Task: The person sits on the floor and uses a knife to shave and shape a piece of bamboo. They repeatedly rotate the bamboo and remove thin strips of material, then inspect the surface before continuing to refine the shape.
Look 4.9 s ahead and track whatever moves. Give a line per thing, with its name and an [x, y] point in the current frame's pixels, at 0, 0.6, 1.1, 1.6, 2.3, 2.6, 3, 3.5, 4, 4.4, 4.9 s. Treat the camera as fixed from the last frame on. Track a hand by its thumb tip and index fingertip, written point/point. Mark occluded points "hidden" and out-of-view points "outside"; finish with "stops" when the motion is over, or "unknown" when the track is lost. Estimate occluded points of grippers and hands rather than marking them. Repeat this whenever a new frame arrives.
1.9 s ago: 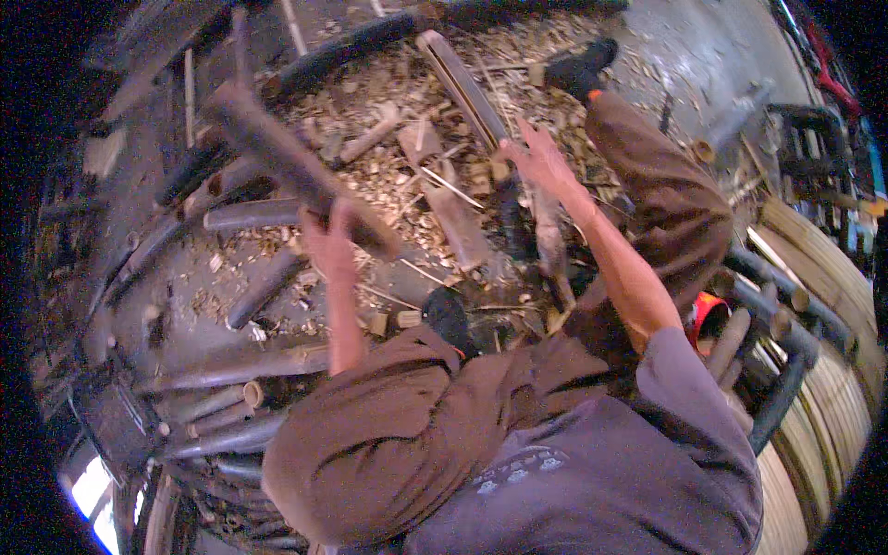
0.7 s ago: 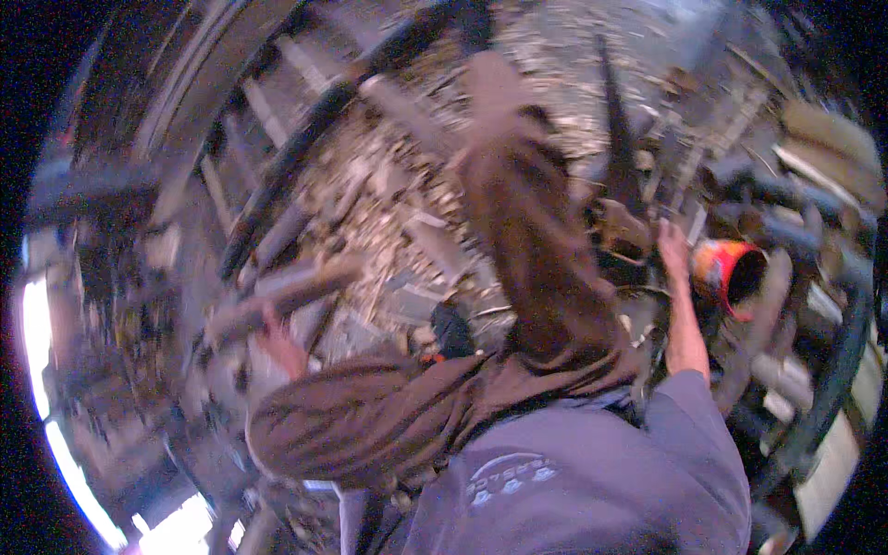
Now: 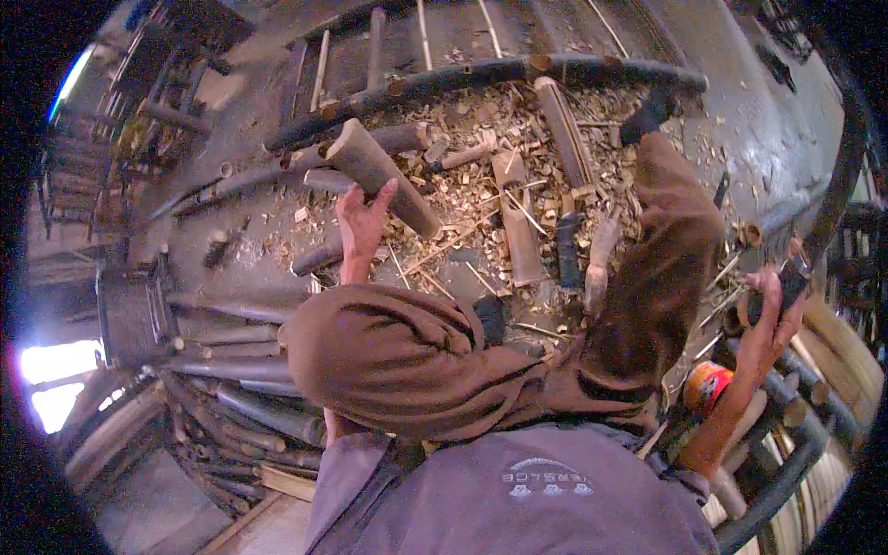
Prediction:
bamboo piece being split and shaved: [384, 178] [399, 204] [401, 207] [362, 217] [350, 216] [346, 205] [341, 223] [394, 136] [402, 197] [419, 197] [304, 296]
long knife with black handle: [832, 201] [356, 167] [372, 173] [316, 204] [361, 215] [361, 210] [365, 227] [425, 138] [419, 197] [398, 187] [385, 180]
left hand: [395, 185]/[379, 190] [414, 218]/[404, 204] [417, 220]/[409, 209] [355, 226]/[364, 216] [334, 133]/[321, 145] [336, 139]/[333, 159] [272, 236]/[291, 204] [388, 103]/[375, 112] [390, 126]/[381, 139] [401, 113]/[395, 118] [230, 265]/[232, 274]
right hand: [774, 278]/[787, 258] [419, 236]/[415, 206] [418, 243]/[418, 215] [365, 253]/[375, 220] [401, 251]/[412, 224] [398, 246]/[413, 226] [391, 247]/[410, 238] [453, 154]/[440, 142] [447, 226]/[452, 211] [463, 172]/[460, 150] [427, 212]/[428, 194]

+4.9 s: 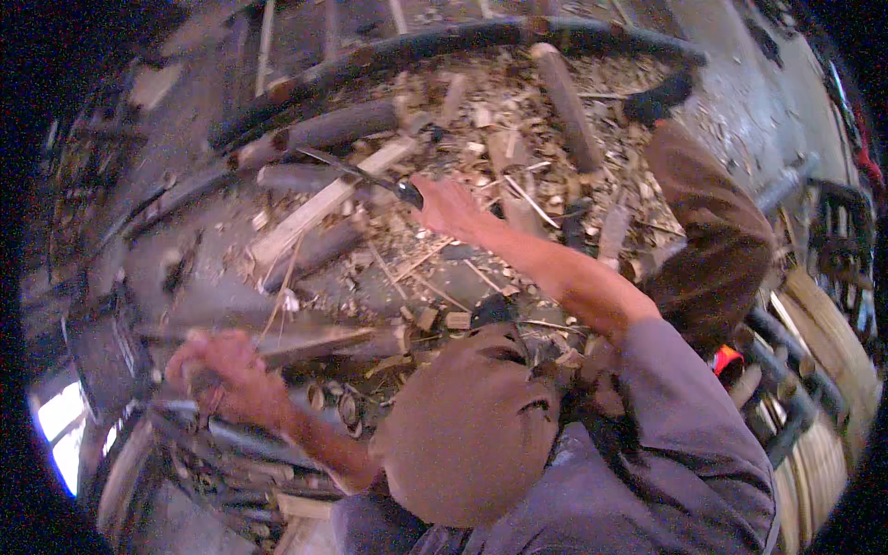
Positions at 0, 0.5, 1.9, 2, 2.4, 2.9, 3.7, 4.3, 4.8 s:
bamboo piece being split and shaved: [298, 352] [218, 393] [485, 168] [486, 168] [495, 165] [492, 162] [413, 114] [513, 100] [510, 110]
long knife with black handle: [361, 173] [336, 331] [401, 311] stops
short dark bamboo tube: [566, 108] [566, 108] [564, 176] [541, 174] [521, 168] [526, 168] [566, 141] [569, 126] [569, 126]
left hand: [199, 338]/[204, 346] [137, 482]/[151, 464] [433, 220]/[426, 217] [433, 223]/[425, 217] [440, 225]/[430, 213] [448, 213]/[438, 210] [370, 202]/[368, 211] [454, 154]/[437, 166] [446, 150]/[426, 155]
right hand: [418, 209]/[416, 186] [411, 326]/[407, 314] [620, 110]/[618, 109] [588, 103]/[588, 107] [565, 101]/[574, 111] [566, 98]/[582, 110] [634, 160]/[630, 168] [762, 307]/[756, 301] [649, 325]/[650, 324]

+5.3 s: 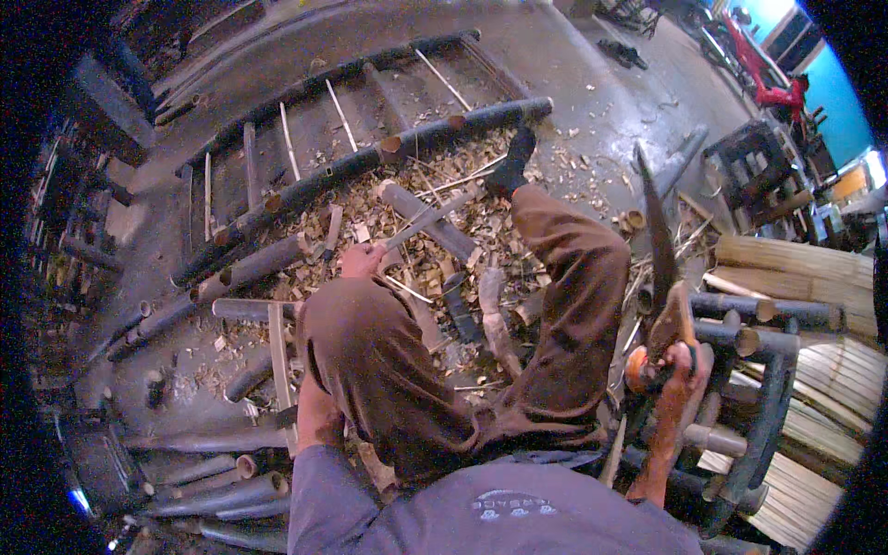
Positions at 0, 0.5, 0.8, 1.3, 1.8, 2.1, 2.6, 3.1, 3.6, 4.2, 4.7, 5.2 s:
hand saw with wooden handle: [663, 264] [430, 232] [400, 254] [402, 269] [430, 290] [403, 261] [400, 264] [411, 273] [443, 296] [406, 266] [426, 249] [528, 128]
left hand: [378, 248]/[367, 258] [379, 249]/[370, 262] [376, 253]/[370, 263] [371, 258]/[364, 265] [373, 258]/[366, 266] [370, 263]/[361, 264] [364, 264]/[362, 267] [368, 266]/[365, 266] [367, 267]/[363, 266] [389, 274]/[382, 278] [303, 302]/[278, 297] [414, 461]/[365, 458]
right hand: [680, 343]/[673, 340] [484, 287]/[496, 278] [439, 283]/[440, 263] [446, 302]/[443, 285] [478, 319]/[473, 300] [436, 285]/[435, 269] [438, 288]/[436, 279] [455, 306]/[450, 286] [511, 354]/[501, 330] [447, 304]/[446, 282] [476, 287]/[474, 267] [563, 149]/[564, 138]

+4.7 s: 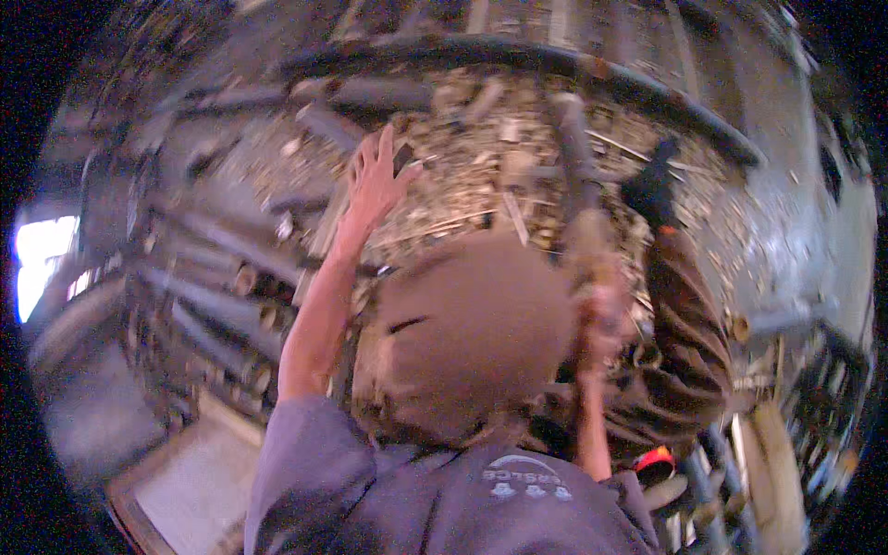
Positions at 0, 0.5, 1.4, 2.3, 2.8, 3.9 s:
bamboo piece being split and shaved: [569, 173] [569, 173] [569, 173] [569, 173] [569, 173] [263, 231]
long knife with black handle: [364, 269] [364, 269] hidden [558, 172] [708, 227] [594, 229]
hand saw with wooden handle: [586, 215] [755, 180] [717, 192] stops
worn wooden plank: hidden [393, 360] hidden [382, 336] [415, 274] [405, 268]
left hand: [412, 158]/[388, 135] [405, 361]/[366, 328] [408, 305]/[385, 264] [417, 348]/[376, 306] [435, 283]/[397, 234] [185, 201]/[203, 196]
right hand: [598, 293]/[611, 268] [759, 235]/[766, 223] [430, 270]/[427, 246] [583, 261]/[593, 239] [657, 259]/[672, 236] [558, 255]/[573, 249]

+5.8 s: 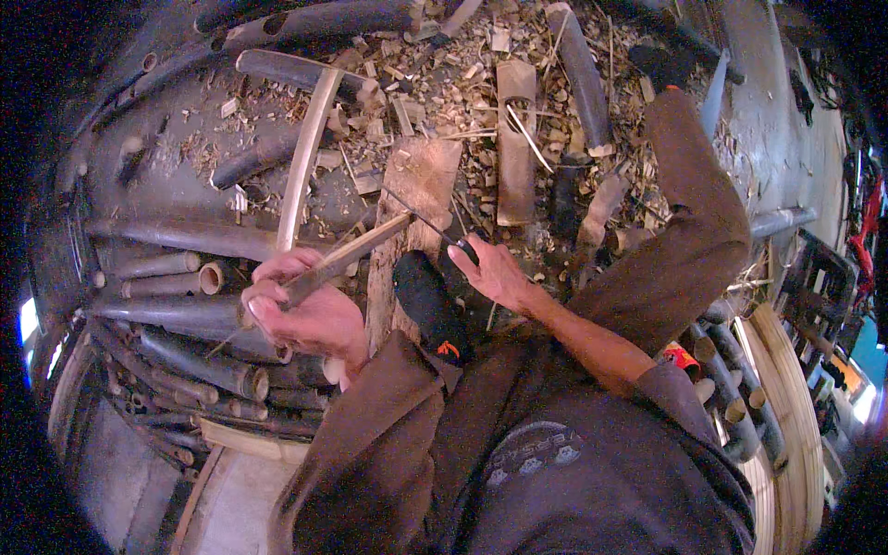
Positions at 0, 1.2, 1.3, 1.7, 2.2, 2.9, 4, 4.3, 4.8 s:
bamboo piece being split and shaved: [340, 261] [344, 253] [343, 256] [350, 234] [359, 236] [360, 241] [338, 241] [347, 237] [337, 238]
long knife with black handle: [427, 223] [326, 272] [355, 237] [433, 201] [433, 204] [425, 208] [277, 282] [295, 258] [400, 211]
left hand: [249, 300]/[276, 296] [269, 299]/[295, 286] [262, 298]/[291, 288] [262, 278]/[290, 268] [247, 291]/[283, 289] [236, 312]/[273, 292] [257, 279]/[254, 267] [262, 274]/[253, 257] [255, 256]/[244, 240]
right hand: [452, 253]/[466, 249] [405, 302]/[414, 280] [412, 289]/[422, 271] [453, 237]/[466, 236] [451, 241]/[464, 239] [446, 241]/[459, 238] [380, 305]/[389, 279] [390, 287]/[403, 268] [422, 243]/[440, 238]

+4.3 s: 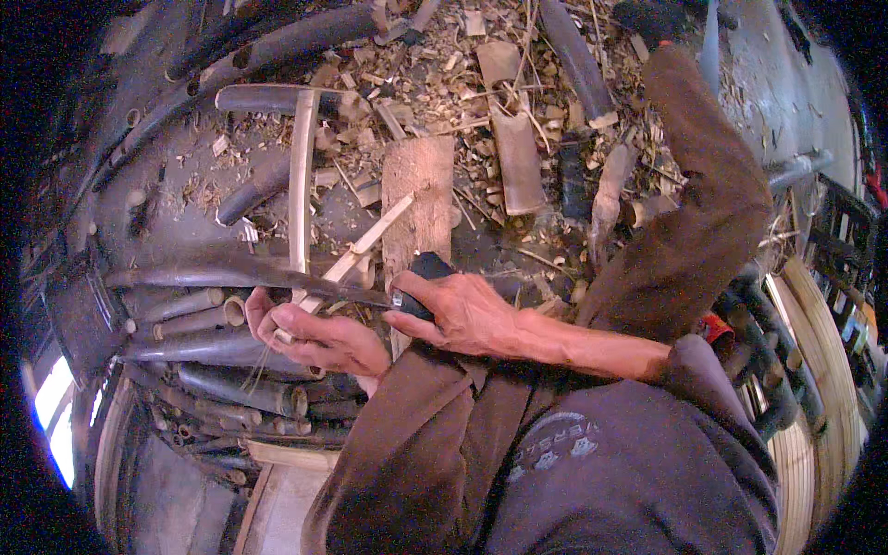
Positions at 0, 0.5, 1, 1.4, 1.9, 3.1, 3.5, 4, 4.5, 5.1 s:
long knife with black handle: [305, 284] [403, 218] [362, 252] [407, 212] [348, 261] [406, 195] [420, 221] [413, 217] [334, 273] [336, 262]
left hand: [271, 312]/[263, 293] [260, 297]/[251, 280] [261, 293]/[253, 273] [260, 291]/[251, 270] [256, 288]/[245, 273] [265, 294]/[298, 284] [266, 301]/[300, 289] [263, 305]/[303, 296] [243, 318]/[288, 321] [259, 343]/[271, 300]
right hand: [402, 298]/[413, 276] [430, 247]/[449, 238] [411, 282]/[422, 260] [426, 246]/[441, 233] [422, 278]/[431, 254] [445, 232]/[452, 221] [439, 253]/[437, 227] [442, 240]/[450, 228] [410, 298]/[419, 273] [411, 292]/[423, 271]

